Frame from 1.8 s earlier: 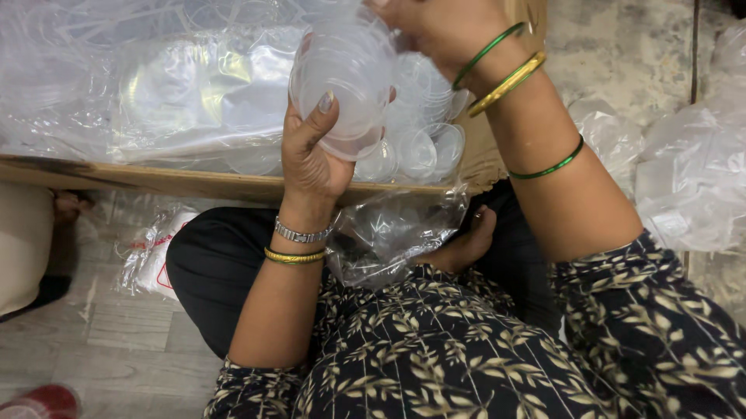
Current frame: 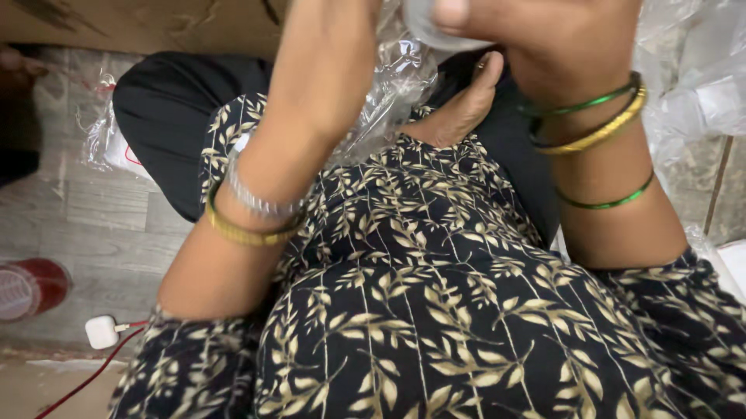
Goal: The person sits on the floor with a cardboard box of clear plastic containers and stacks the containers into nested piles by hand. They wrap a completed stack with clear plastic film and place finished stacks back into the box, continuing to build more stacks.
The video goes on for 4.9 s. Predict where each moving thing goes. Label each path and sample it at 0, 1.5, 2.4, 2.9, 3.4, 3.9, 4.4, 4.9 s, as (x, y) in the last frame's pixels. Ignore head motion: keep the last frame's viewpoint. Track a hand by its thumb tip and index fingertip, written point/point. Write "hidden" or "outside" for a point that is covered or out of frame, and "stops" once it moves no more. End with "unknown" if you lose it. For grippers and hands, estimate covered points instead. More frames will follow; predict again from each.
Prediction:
stack of clear plastic lids: (443, 23) (402, 107) (402, 118) (398, 117) (401, 115) (386, 113) (546, 83) (570, 79)
clear plastic bag: (390, 99) (470, 133) (486, 143) (498, 153) (502, 166) (479, 161) (598, 174) (600, 157)
left hand: (359, 20)/(346, 2) (667, 245)/(737, 187) (649, 252)/(711, 233) (660, 315)/(718, 314) (661, 337)/(730, 345) (640, 325)/(702, 333) (623, 399)/(706, 416) (668, 369)/outside
right hand: (460, 21)/(466, 5) (408, 119)/(406, 85) (422, 166)/(437, 83) (422, 163)/(426, 86) (412, 164)/(428, 134) (387, 162)/(409, 130) (506, 132)/(606, 58) (514, 119)/(626, 92)

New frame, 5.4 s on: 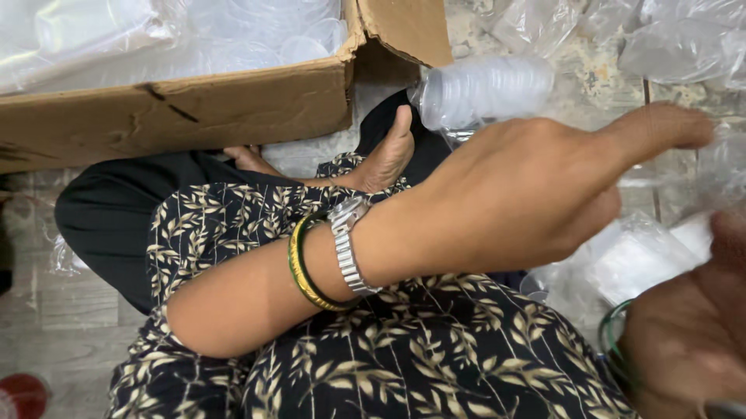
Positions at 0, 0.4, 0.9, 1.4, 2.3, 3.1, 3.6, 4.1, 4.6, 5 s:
stack of clear plastic lids: (484, 93) (495, 78) (590, 101) (588, 100) stops
clear plastic bag: (513, 99) (564, 54) (611, 71) (609, 25) (576, 75) stops
large cardboard box: (175, 76) (175, 76) (159, 67) (132, 52) (118, 51) (97, 48) (84, 53) (90, 44) stops
left hand: (593, 195)/(692, 140) (419, 70)/outside (371, 47)/(358, 44) (355, 33)/(355, 30) (428, 29)/(432, 12) (426, 29)/(429, 13) (407, 82)/(404, 80) (378, 202)/(390, 180) (283, 176)/(275, 163) (194, 1)/(202, 8)
right hand: (602, 268)/(620, 237) (717, 32)/(693, 30) (681, 40)/(678, 41) (559, 63)/(620, 1) outside outside (428, 99)/(425, 88) (486, 157)/(481, 161) (414, 40)/(425, 25) (302, 25)/outside

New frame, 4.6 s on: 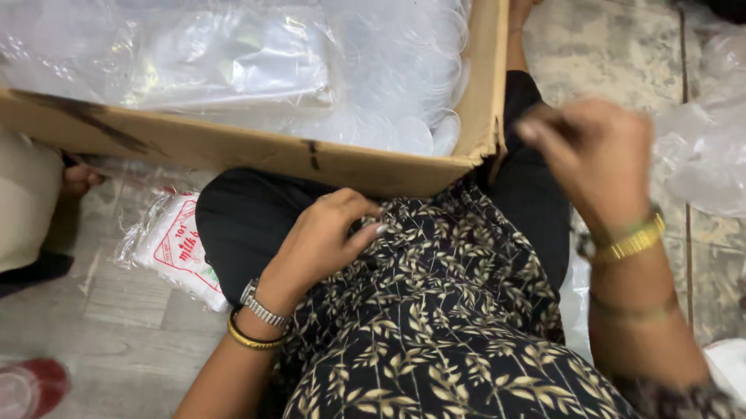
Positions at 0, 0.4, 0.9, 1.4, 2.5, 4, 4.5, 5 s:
small stack of clear plastic lids: hidden hidden hidden (363, 74) (349, 77) (348, 66) (357, 60) (353, 56)
left hand: (381, 226)/(375, 212) (370, 76)/(369, 80) (364, 79)/(361, 62) (362, 68)/(354, 59) (364, 66)/(354, 69) (361, 59)/(345, 50) (357, 56)/(341, 35) (358, 57)/(341, 36)
right hand: (520, 137)/(532, 127) (393, 90)/(404, 57) (412, 96)/(418, 75) (391, 41)/(381, 43) (438, 53)/(446, 44) (428, 48)/(432, 50) (399, 74)/(398, 53) (426, 48)/(418, 35)

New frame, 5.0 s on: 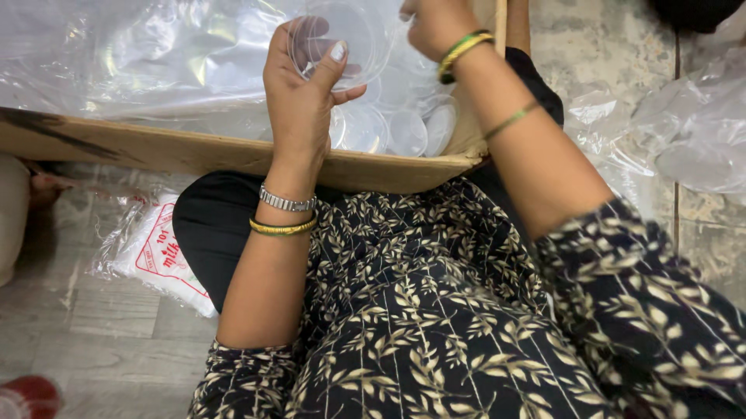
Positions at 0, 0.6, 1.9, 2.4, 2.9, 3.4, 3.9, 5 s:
small stack of clear plastic lids: (336, 44) (353, 60) (342, 57) (349, 68) (324, 47) (329, 50) (331, 51) (357, 68)
left hand: (341, 46)/(321, 21) (360, 62)/(343, 32) (346, 57)/(332, 28) (349, 70)/(349, 41) (329, 50)/(300, 17) (335, 50)/(309, 14) (334, 48)/(308, 12) (356, 67)/(339, 25)
right hand: (412, 27)/(404, 13) outside outside outside unknown

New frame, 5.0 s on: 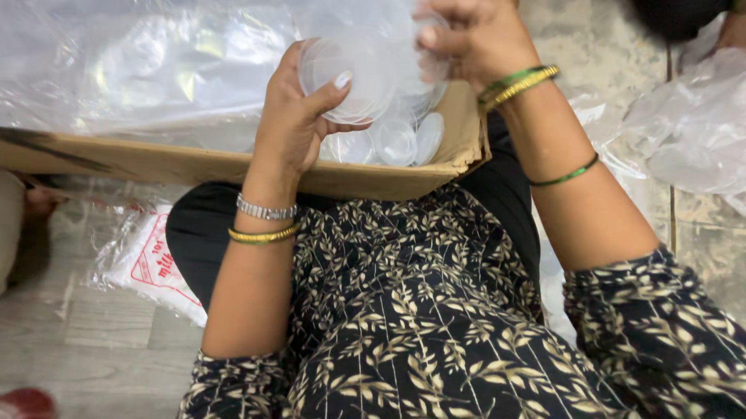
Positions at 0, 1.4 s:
small stack of clear plastic lids: (346, 79) (336, 67)
right hand: (423, 37)/(420, 23) (436, 30)/(442, 16)

